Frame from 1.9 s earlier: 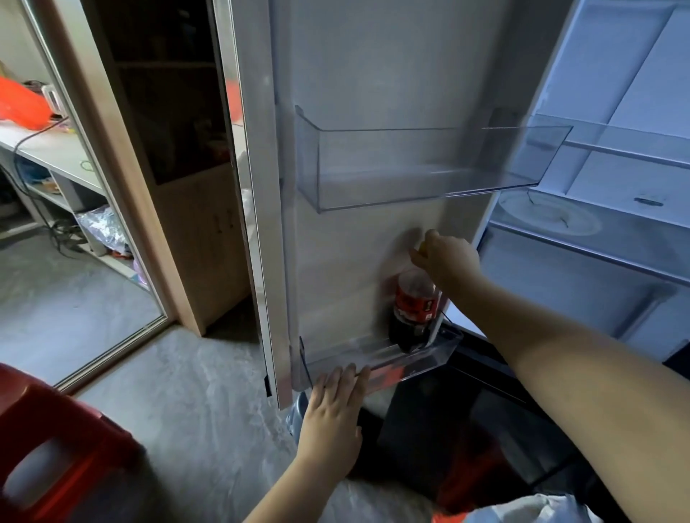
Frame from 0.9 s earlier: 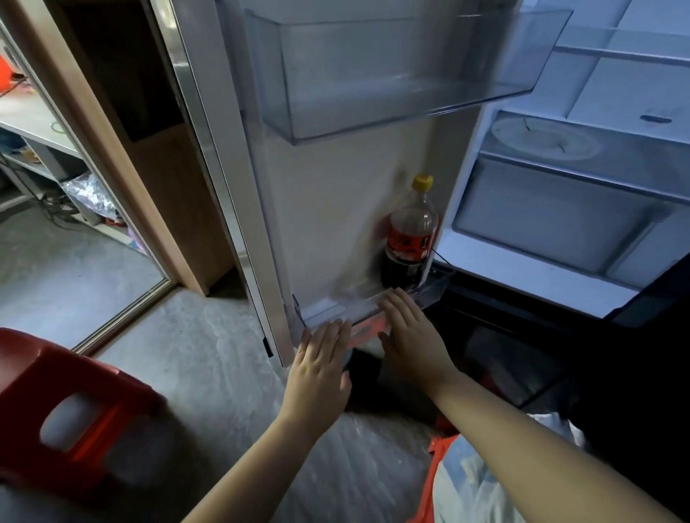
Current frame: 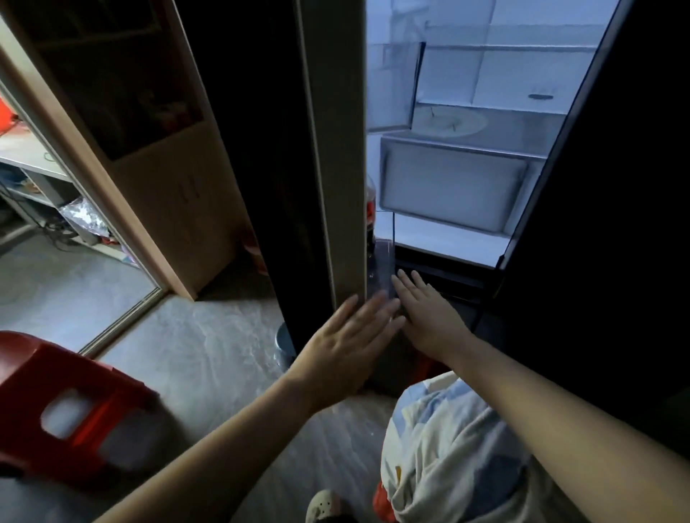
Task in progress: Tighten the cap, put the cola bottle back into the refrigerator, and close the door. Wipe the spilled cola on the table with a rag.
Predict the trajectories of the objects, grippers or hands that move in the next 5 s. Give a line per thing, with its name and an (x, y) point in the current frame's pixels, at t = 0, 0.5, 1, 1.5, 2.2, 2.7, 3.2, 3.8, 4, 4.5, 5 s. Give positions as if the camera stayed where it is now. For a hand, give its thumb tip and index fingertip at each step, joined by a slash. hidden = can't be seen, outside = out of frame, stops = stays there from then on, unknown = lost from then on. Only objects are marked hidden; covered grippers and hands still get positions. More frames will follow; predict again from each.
black refrigerator door with clear shelves: (307, 162) (449, 76) outside outside outside outside outside outside outside outside hidden
left hand: (368, 348)/(392, 312) (410, 236)/(441, 184) (479, 221)/(512, 167) (515, 129)/(571, 62) (548, 12)/outside (575, 5)/outside outside (543, 55)/(550, 2) (430, 118)/(419, 83) outside outside
right hand: (396, 311)/(394, 270) (439, 276)/(441, 221) (484, 254)/(501, 197) (516, 202)/(544, 134) (523, 128)/(549, 47) (553, 115)/(578, 38) (563, 99)/(589, 35) (562, 101)/(582, 51) (473, 123)/(479, 87) (25, 205)/outside outside

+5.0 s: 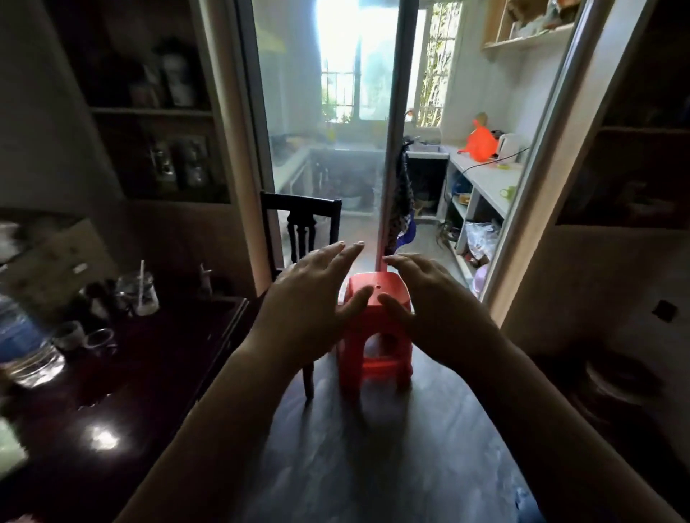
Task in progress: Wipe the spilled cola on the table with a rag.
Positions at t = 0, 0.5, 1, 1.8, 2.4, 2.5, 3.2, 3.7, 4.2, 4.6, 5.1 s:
small clear plastic cup with cola residue: (101, 344) (101, 344) (101, 344) (101, 344) (101, 344) (101, 344) (99, 342) (99, 346) (127, 322) (162, 309) (169, 300)
left hand: (371, 287)/(358, 241) (202, 307)/(177, 277) (193, 302)/(157, 293) (129, 353)/(95, 354) (143, 365)/(111, 388) (148, 372)/(116, 398) (154, 387)/(122, 403) stops
right hand: (377, 291)/(385, 252) (214, 293)/(224, 272) (219, 277)/(213, 256) (135, 322)/(129, 307) (158, 361)/(139, 345) (164, 364)/(143, 347) (97, 339)/(83, 326) (98, 347)/(76, 334) (128, 323)/(109, 310) (159, 311)/(147, 297) (165, 303)/(157, 289)

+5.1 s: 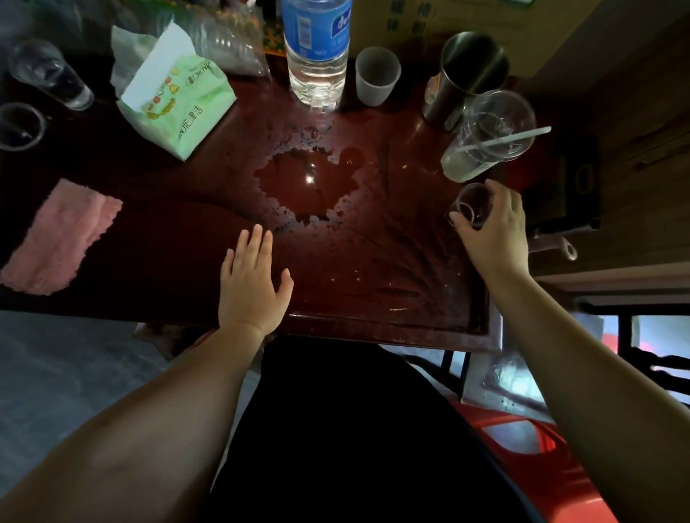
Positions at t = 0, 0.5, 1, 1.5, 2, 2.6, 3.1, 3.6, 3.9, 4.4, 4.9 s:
pink rag: (60, 237) (60, 237) (60, 237) (64, 231) (160, 239) (200, 201) (220, 188) (231, 219) (241, 203) (259, 174) (264, 171)
left hand: (284, 268)/(263, 231) (283, 269)/(265, 232) (195, 283)/(185, 238) (78, 264)/(68, 219) (184, 260)/(176, 218) (232, 209)/(221, 168) (250, 193)/(237, 152) (245, 212)/(236, 174) (251, 190)/(235, 156) (274, 163)/(271, 128) (279, 166)/(284, 130)
right hand: (453, 211)/(491, 178) (342, 287)/(363, 244) (270, 322)/(297, 277) (254, 309)/(290, 274) (292, 276)/(315, 254) (350, 255)/(380, 239) stops

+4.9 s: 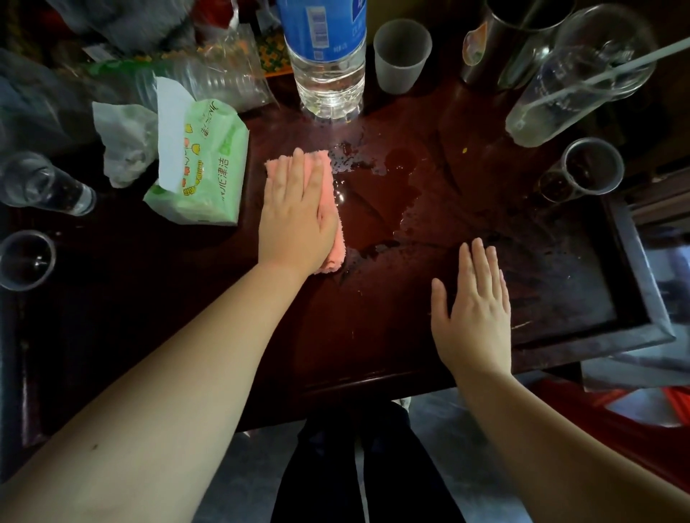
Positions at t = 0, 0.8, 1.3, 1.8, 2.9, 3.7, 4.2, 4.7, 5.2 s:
pink rag: (304, 212) (317, 203) (332, 211) (342, 228) (362, 221) (378, 178) (383, 193) (393, 185) (395, 171)
left hand: (321, 201)/(312, 157) (333, 190)/(314, 147) (351, 205)/(340, 158) (359, 220)/(340, 173) (378, 212)/(358, 166) (394, 166)/(382, 122) (401, 190)/(394, 143) (410, 174)/(397, 131) (413, 163)/(401, 114)
right hand: (437, 278)/(468, 243) (438, 280)/(467, 244) (439, 277)/(468, 243) (438, 279)/(468, 245) (439, 278)/(468, 244) (438, 277)/(468, 242) (438, 278)/(467, 243) (443, 277)/(468, 245) (451, 277)/(468, 244)

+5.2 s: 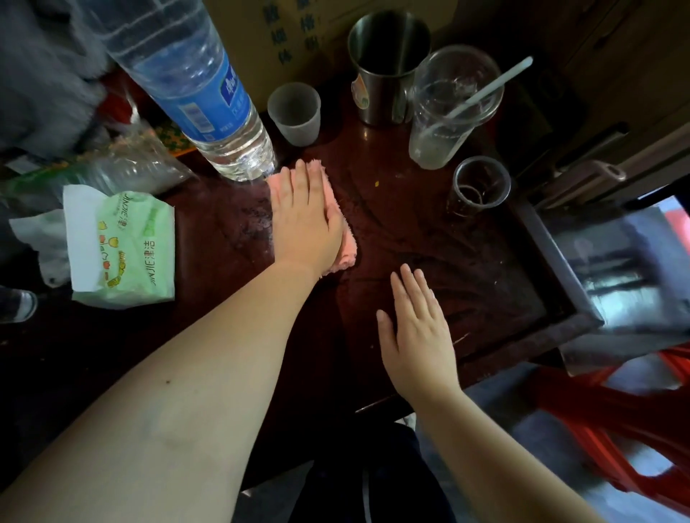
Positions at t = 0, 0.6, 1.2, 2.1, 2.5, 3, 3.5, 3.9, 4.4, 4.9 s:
pink rag: (312, 218) (342, 249) (352, 210) (250, 277) (260, 271) (271, 266) (260, 272) (306, 243) (368, 220) (269, 304)
left hand: (330, 206)/(310, 163) (360, 249)/(365, 206) (375, 202)/(364, 163) (262, 267)/(238, 228) (276, 251)/(247, 219) (290, 250)/(268, 212) (259, 261)/(235, 224) (311, 228)/(295, 190) (386, 219)/(387, 180) (282, 303)/(276, 262)
right hand: (379, 308)/(395, 271) (417, 306)/(417, 275) stops

